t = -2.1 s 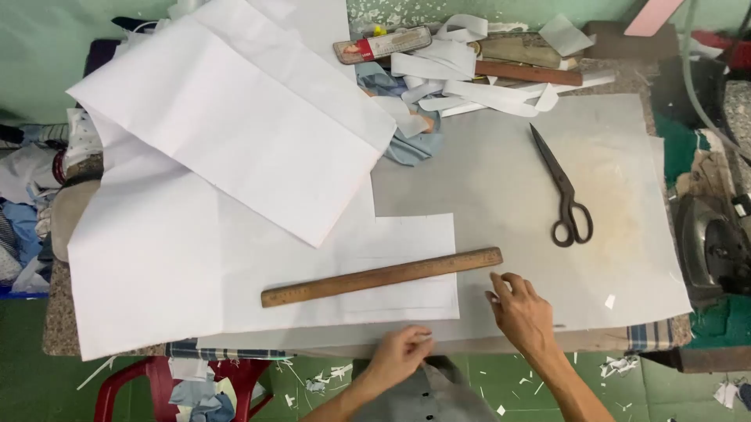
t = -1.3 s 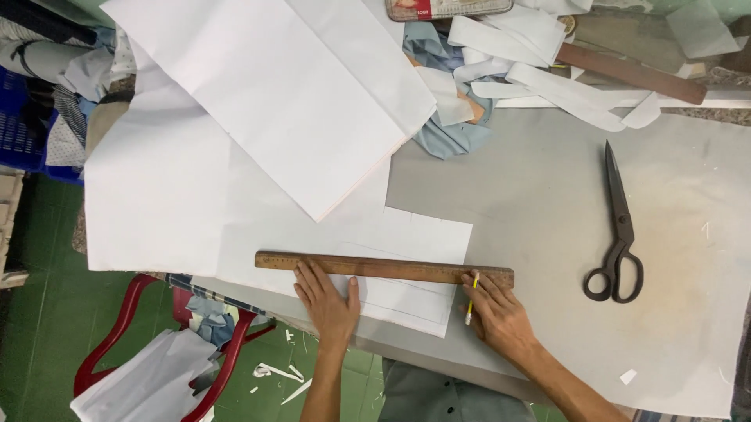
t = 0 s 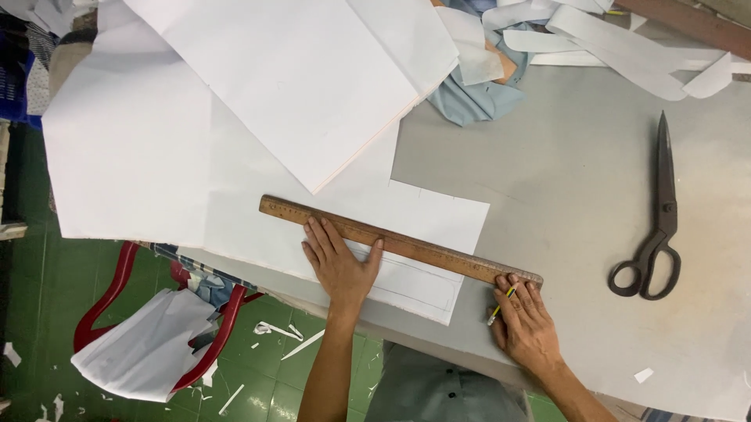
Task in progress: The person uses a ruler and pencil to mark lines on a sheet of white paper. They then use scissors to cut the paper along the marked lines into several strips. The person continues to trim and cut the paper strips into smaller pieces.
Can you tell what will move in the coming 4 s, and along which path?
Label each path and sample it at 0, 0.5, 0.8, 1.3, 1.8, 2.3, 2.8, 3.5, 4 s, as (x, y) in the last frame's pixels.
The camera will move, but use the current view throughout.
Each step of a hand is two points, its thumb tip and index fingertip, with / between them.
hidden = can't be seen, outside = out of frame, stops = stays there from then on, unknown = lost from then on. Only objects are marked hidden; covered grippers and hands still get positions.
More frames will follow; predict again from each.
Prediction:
wooden ruler: (399, 243) (398, 242) (397, 242) (397, 241) (396, 239) (394, 240) (388, 272) stops
yellow pencil: (502, 302) (503, 303) (500, 305) (499, 251) (470, 227) (528, 247) (495, 299) (493, 310) (503, 311)
left hand: (381, 239)/(321, 218) (381, 239)/(321, 217) (387, 240)/(319, 218) (390, 244)/(324, 218) (391, 242)/(326, 217) (391, 246)/(327, 220) (378, 275)/(312, 254) stops
right hand: (496, 312)/(496, 290) (496, 311)/(496, 290) (497, 310)/(495, 287) (477, 254)/(473, 250) (418, 243)/(424, 237) (451, 261)/(453, 259) (471, 347)/(475, 321) (464, 350)/(478, 314) (466, 350)/(479, 315)

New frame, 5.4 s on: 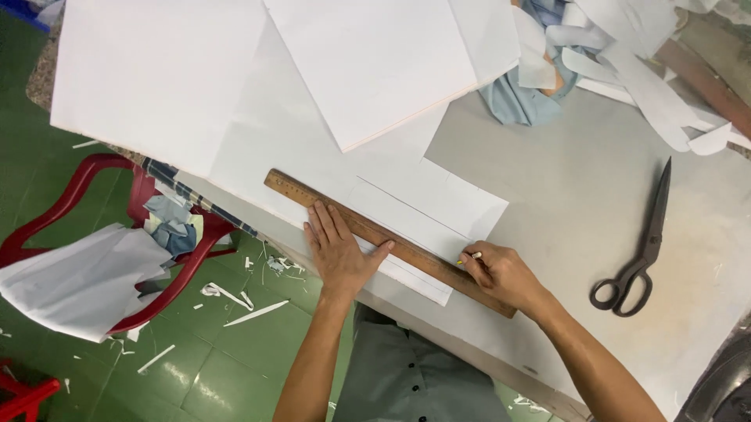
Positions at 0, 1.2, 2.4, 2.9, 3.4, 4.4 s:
wooden ruler: (390, 243) (392, 244) (582, 215) stops
yellow pencil: (471, 258) (540, 138) (540, 138) hidden hidden hidden
large black scissors: (651, 241) (651, 241) (659, 359) (610, 369) (439, 327) (292, 280)
left hand: (395, 245)/(329, 205) (396, 248)/(329, 211) (601, 192)/(587, 191) (617, 63)/outside (326, 204)/(335, 171) (300, 202)/(310, 172)
right hand: (461, 259)/(462, 259) (565, 250)/(622, 216) (622, 393)/(633, 375) (569, 403)/(565, 377) (414, 346)/(402, 339) (266, 308)/(302, 280)

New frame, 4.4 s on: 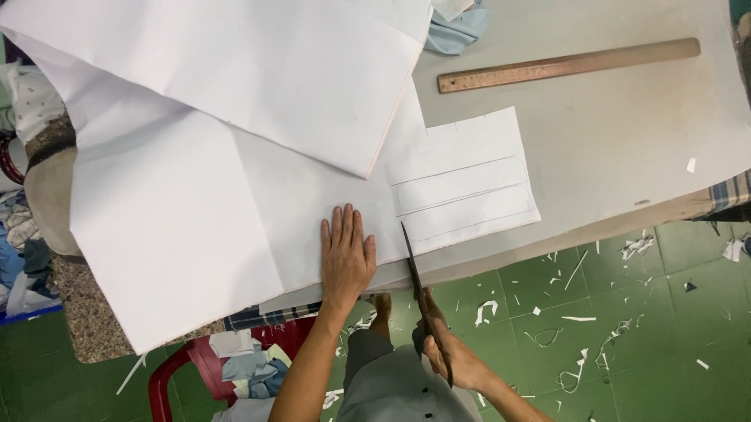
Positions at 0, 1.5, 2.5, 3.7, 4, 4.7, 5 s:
large black scissors: (422, 299) (410, 271) (565, 187) (575, 188) (564, 190) (560, 186) (559, 185)
left hand: (373, 237)/(357, 211) (373, 240)/(357, 213) (403, 211)/(364, 195) (479, 216)/(444, 217) stops
right hand: (424, 337)/(423, 296) (404, 298)/(412, 311) (574, 222)/(571, 225) (617, 191)/(599, 200) (603, 197)/(590, 198) (606, 190)/(595, 189) (604, 188)/(598, 186)

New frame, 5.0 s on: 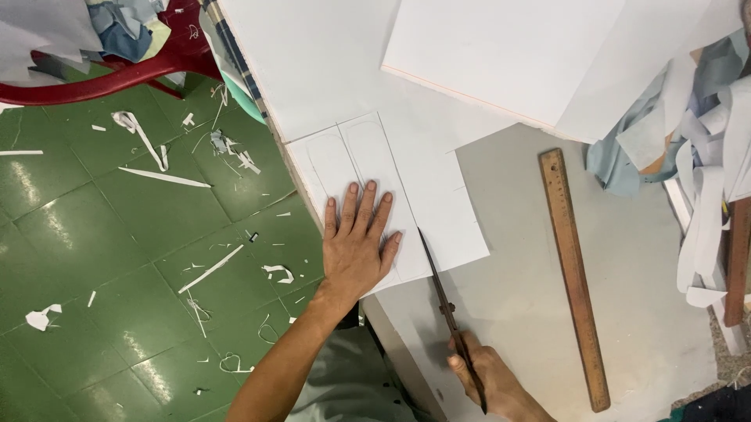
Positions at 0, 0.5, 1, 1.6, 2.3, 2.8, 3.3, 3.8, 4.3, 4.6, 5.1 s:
large black scissors: (448, 312) (441, 283) (439, 278) (442, 281) (428, 241) (429, 243) (420, 218) (423, 213) (423, 209) (471, 270) (519, 410)
white paper piece with pencil lines: (359, 205) (358, 194) (352, 182) (350, 175) (334, 162) (327, 157) (323, 159) (317, 169) (323, 172) (361, 214) (517, 410)
left hand: (400, 232)/(390, 193) (395, 228)/(382, 189) (387, 172)/(387, 133) (388, 173)/(387, 134) (379, 170)/(372, 126) (379, 168)/(372, 124) (379, 173)/(368, 124) (379, 171)/(368, 124) (380, 171)/(368, 125) (386, 187)/(370, 139) (496, 329)/(498, 281)
right hand: (455, 357)/(450, 350) (447, 322)/(435, 319) (441, 318)/(434, 322) (442, 317)/(437, 326) (425, 281)/(422, 284) (426, 279)/(425, 288) (416, 257)/(418, 264) (430, 252)/(426, 263) (427, 247)/(434, 266) (467, 315)/(458, 315) outside

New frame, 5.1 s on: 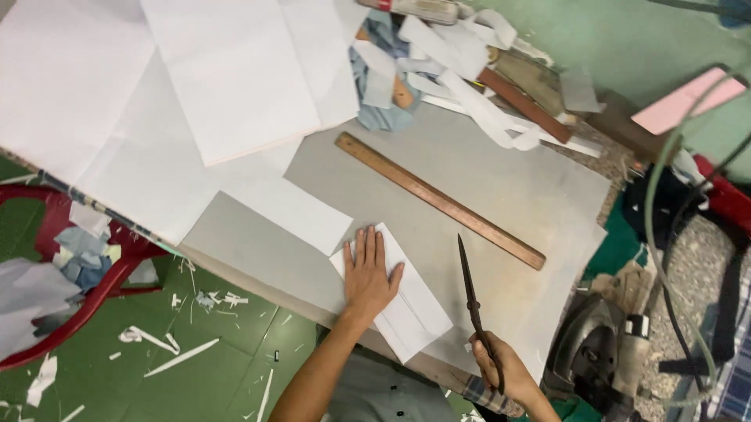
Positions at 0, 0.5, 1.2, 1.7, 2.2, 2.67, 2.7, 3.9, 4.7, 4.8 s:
large black scissors: (475, 311) (470, 345) (356, 372) (322, 404) (320, 395) (315, 406) (315, 405) (334, 357) stops
white paper piece with pencil lines: (392, 292) (400, 254) (376, 243) (372, 253) (370, 251) (373, 250) stops
left hand: (402, 263)/(378, 232) (420, 231)/(410, 194) (406, 242)/(422, 204) (359, 278)/(372, 240) (355, 277)/(367, 240) (355, 278)/(369, 245) (355, 278)/(369, 245) (357, 270)/(370, 244) stops
right hand: (473, 340)/(466, 347) (459, 376)/(454, 389) (330, 401)/(326, 399) outside outside/(295, 419) outside outside (309, 387)/(307, 384) (315, 378)/(307, 385) (314, 380)/(309, 387)

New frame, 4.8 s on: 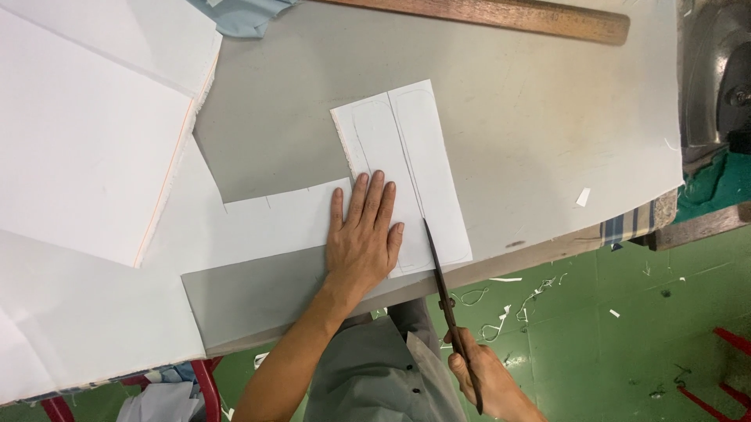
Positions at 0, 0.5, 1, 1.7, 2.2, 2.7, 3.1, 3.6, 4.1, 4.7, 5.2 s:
large black scissors: (447, 308) (444, 286) (452, 319) (452, 320) (453, 320) (442, 290) (443, 289) (438, 269) (435, 258) (434, 242) (539, 281)
white paper piece with pencil lines: (401, 179) (401, 181) (414, 221) (415, 228) (416, 228) (414, 227) (414, 226) (412, 226) (410, 226) (411, 227) (420, 218)
left hand: (401, 222)/(392, 183) (402, 225)/(392, 184) outside/(481, 390) (406, 218)/(391, 171) (407, 217)/(391, 170) (400, 212)/(396, 173) (400, 211)/(396, 173) (399, 213)/(385, 169) (399, 214)/(384, 168) (400, 215)/(385, 169) (417, 265)/(459, 261)
right hand: (452, 355)/(447, 352) (449, 337)/(438, 327) (459, 369)/(443, 359) (458, 367)/(443, 356) (458, 367)/(451, 368) (446, 337)/(441, 330) (446, 333)/(440, 331) (442, 315)/(435, 316) (433, 301)/(442, 314) (435, 286)/(437, 292) (525, 331)/(506, 317)

